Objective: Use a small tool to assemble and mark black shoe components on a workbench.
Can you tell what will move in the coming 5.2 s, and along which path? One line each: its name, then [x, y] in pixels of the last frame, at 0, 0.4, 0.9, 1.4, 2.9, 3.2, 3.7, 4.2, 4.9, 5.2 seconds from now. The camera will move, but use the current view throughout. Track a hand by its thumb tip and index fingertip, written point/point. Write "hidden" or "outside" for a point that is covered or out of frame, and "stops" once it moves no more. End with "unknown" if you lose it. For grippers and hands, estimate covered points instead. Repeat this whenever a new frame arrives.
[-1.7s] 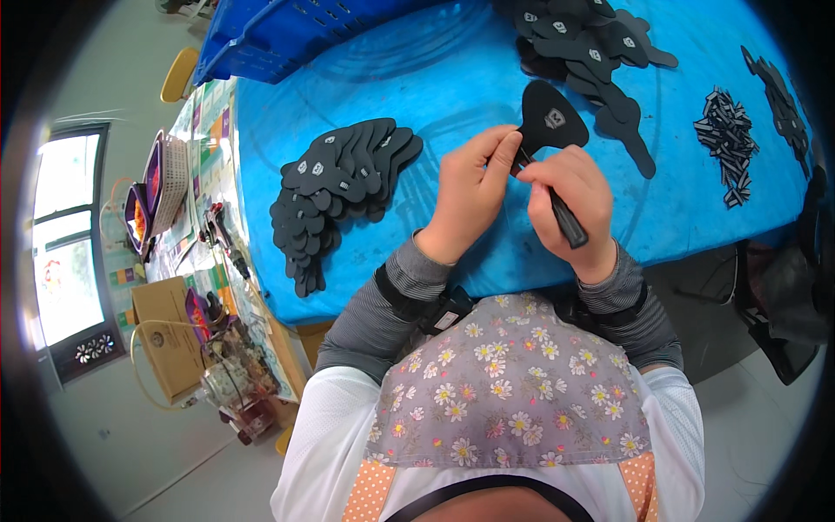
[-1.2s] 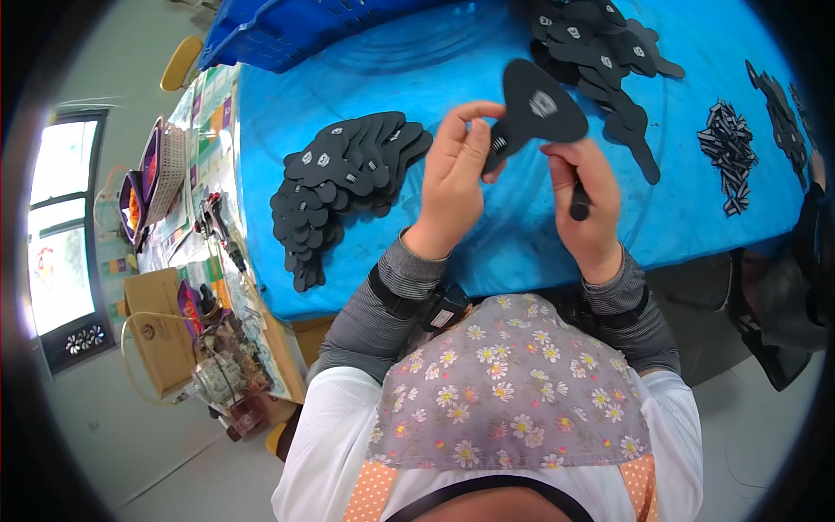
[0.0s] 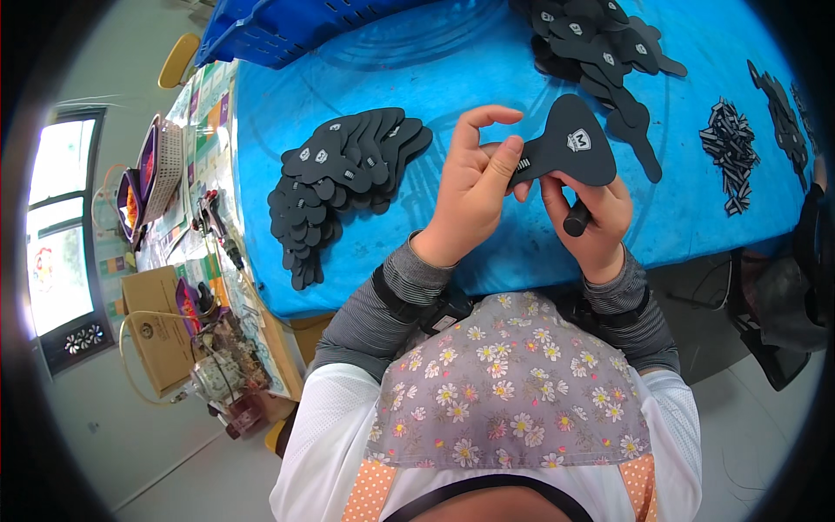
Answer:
black-handled hand tool: [577, 218] [589, 193] [607, 200] [586, 186] [613, 168] [606, 180] [595, 175] [598, 168] [616, 155] [622, 157]
black shoe piece with logo: [564, 147] [540, 148] [504, 140] [518, 147] [524, 174] [519, 170] [512, 167] [530, 170] [531, 185] [542, 178]
left hand: [515, 140]/[513, 115] [486, 119]/[525, 136] [481, 117]/[502, 106] [491, 137]/[512, 97] [507, 135]/[520, 140] [503, 133]/[520, 143] [496, 127]/[519, 142] [512, 142]/[532, 143] [524, 156]/[527, 161] [549, 184]/[550, 177]
right hand: [545, 178]/[552, 162] [555, 158]/[568, 144] [574, 159]/[575, 156] [552, 150]/[559, 138] [602, 155]/[603, 163] [588, 167]/[596, 171] [577, 163]/[583, 165] [579, 159]/[582, 157] [592, 137]/[584, 159] [580, 144]/[580, 167]

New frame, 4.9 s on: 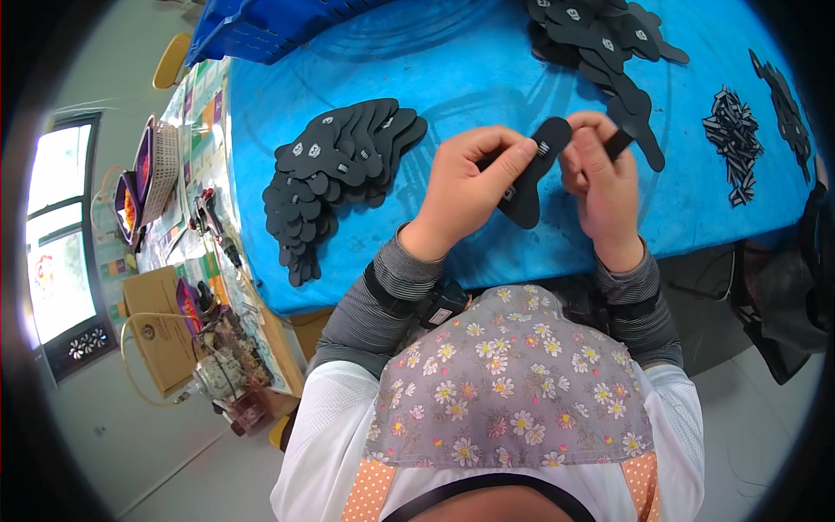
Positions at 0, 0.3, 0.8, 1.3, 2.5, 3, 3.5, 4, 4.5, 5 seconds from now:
black-handled hand tool: [617, 144] [623, 146] [615, 154] [607, 159] [606, 147] [599, 145] [596, 153] [704, 123] [726, 124] [680, 120]
black shoe piece with logo: [530, 175] [541, 168] [533, 183] [524, 187] [427, 177] [323, 155] [286, 118] [302, 136] [316, 153] [316, 153]
left hand: [521, 145]/[525, 150] [548, 174]/[549, 166] [534, 155]/[539, 159] [532, 156]/[537, 163] [413, 149]/[430, 157] [334, 157]/[307, 148] [274, 130]/[276, 115] [336, 143]/[334, 116] [420, 190]/[433, 167] [531, 163]/[542, 151]
right hand: [592, 125]/[584, 148] [580, 132]/[580, 156] [569, 143]/[571, 163] [559, 153]/[565, 170] [571, 137]/[572, 163] [564, 140]/[565, 161] [566, 143]/[564, 163] [699, 130]/[708, 112] [718, 122]/[724, 119] [660, 119]/[660, 115]

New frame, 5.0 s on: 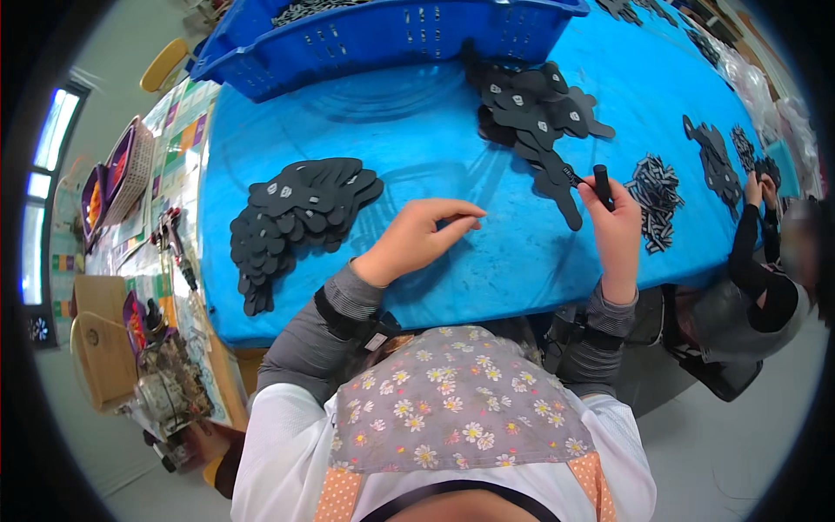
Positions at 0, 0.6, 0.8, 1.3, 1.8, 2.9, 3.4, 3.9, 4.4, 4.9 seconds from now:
black-handled hand tool: [603, 187] [604, 214] [606, 216] [607, 228] [583, 219] [527, 192] [551, 165] [542, 161] [545, 169] [517, 184]
black shoe piece with logo: [556, 188] [556, 188] [556, 188] [556, 188] [559, 186] [472, 192] [486, 190] [490, 192] [487, 205] [476, 221]
black shoe piece with logo: hidden hidden hidden hidden hidden [439, 192] [450, 201] [453, 207] [424, 188] [388, 200]
small bunch of striped strips: [578, 180] [593, 202] [592, 206] [595, 212] stops
left hand: [471, 223]/[481, 215] [466, 212]/[476, 206] [465, 211]/[474, 206] [468, 214]/[476, 209] [469, 216]/[478, 211] [464, 209]/[462, 164] [473, 214]/[467, 176] [471, 210]/[471, 193] [449, 180]/[440, 161] [481, 213]/[499, 212]
right hand: [585, 186]/[586, 184] [598, 213]/[606, 212] [598, 220]/[604, 217] [599, 232]/[609, 232] [581, 224]/[589, 218] [508, 203]/[514, 187] [521, 167]/[529, 164] [517, 163]/[523, 162] [513, 176]/[522, 174] [489, 192]/[496, 186]

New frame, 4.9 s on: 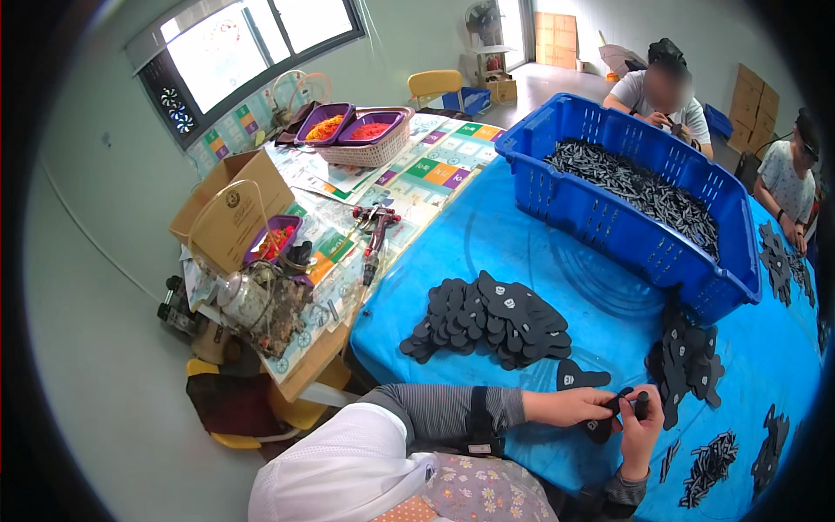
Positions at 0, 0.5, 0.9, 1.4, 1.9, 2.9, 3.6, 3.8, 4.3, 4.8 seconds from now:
black-handled hand tool: [642, 406] [644, 396] [625, 386] [620, 385] [661, 414] [620, 408] [605, 409] [605, 408] [609, 414] [616, 408]
black shoe piece with logo: [608, 415] [596, 388] [597, 372] [596, 368] [590, 378] [588, 379] [585, 381] [583, 380] [580, 378] [581, 386]
left hand: [611, 411]/[618, 417] [604, 369]/[618, 372] [602, 369]/[616, 363] [602, 362]/[615, 361] [599, 355]/[611, 353] [596, 360]/[611, 352] [599, 354]/[609, 356] [599, 355]/[609, 357] [596, 345]/[605, 352] [599, 354]/[608, 360]
right hand: [622, 400]/[629, 399] [627, 390]/[628, 390] [613, 378]/[608, 375] [608, 373]/[603, 372] [672, 401]/[663, 399] [609, 400]/[618, 393] [596, 396]/[606, 389] [595, 395]/[606, 389] [602, 399]/[611, 395] [604, 396]/[612, 391]

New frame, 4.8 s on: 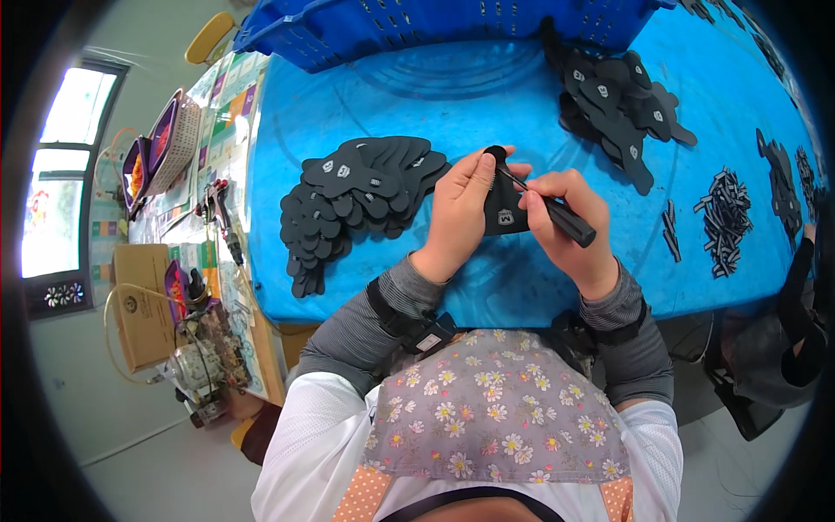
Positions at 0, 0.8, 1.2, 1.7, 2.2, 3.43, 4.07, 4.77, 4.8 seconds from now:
black-handled hand tool: [553, 209] [547, 185] [547, 196] [549, 201] [551, 200] [634, 158] [561, 215] stops
black shoe piece with logo: [502, 198] [502, 179] [523, 223] [519, 216] [522, 217] [522, 135] [503, 122] stops
left hand: [486, 155]/[508, 153] [481, 155]/[507, 143] [499, 172]/[515, 197] [497, 173]/[514, 192] [492, 167]/[512, 186] [503, 165]/[514, 164] [474, 151]/[492, 148] stops
right hand: [527, 203]/[533, 192] [520, 178]/[524, 164] [522, 192]/[523, 194] [520, 196]/[524, 191] [523, 198]/[526, 194] [615, 165]/[616, 140] [537, 207]/[530, 190] stops

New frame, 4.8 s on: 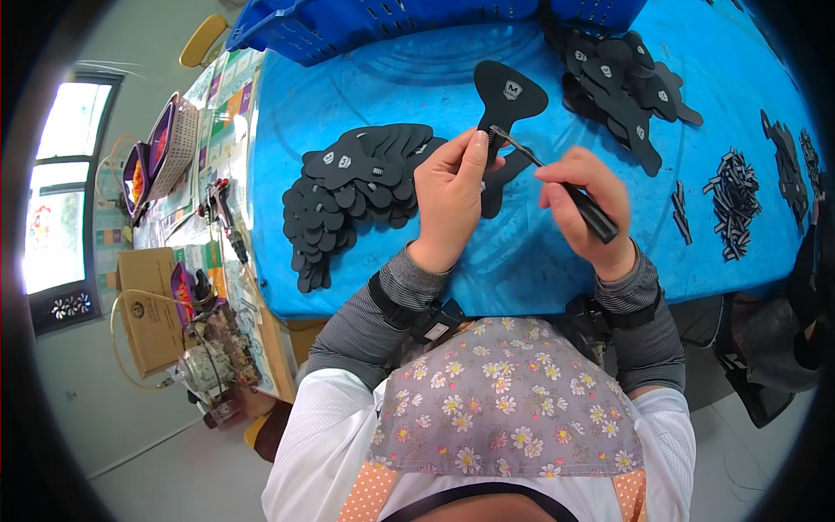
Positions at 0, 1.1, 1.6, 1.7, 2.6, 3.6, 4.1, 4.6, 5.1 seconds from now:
black-handled hand tool: [573, 196] [577, 200] [576, 197] [573, 198] [557, 192] [604, 159] [607, 171] stops
black shoe piece with logo: [504, 104] [507, 105] [504, 104] [507, 105] [544, 133] [539, 146] [540, 152] [546, 156] [549, 148]
left hand: [478, 137]/[491, 131] [480, 138]/[490, 128] [478, 138]/[491, 129] [479, 137]/[493, 129] [512, 153]/[510, 140] [490, 145]/[527, 148] [509, 167]/[516, 155] [505, 155]/[516, 162] [521, 159]/[530, 161]
right hand: [545, 191]/[541, 175] [549, 192]/[547, 176] [549, 190]/[547, 176] [550, 190]/[545, 179] [530, 173]/[532, 170] [564, 140]/[560, 136] [564, 148]/[564, 142] [570, 157]/[575, 147] [569, 151]/[576, 141]

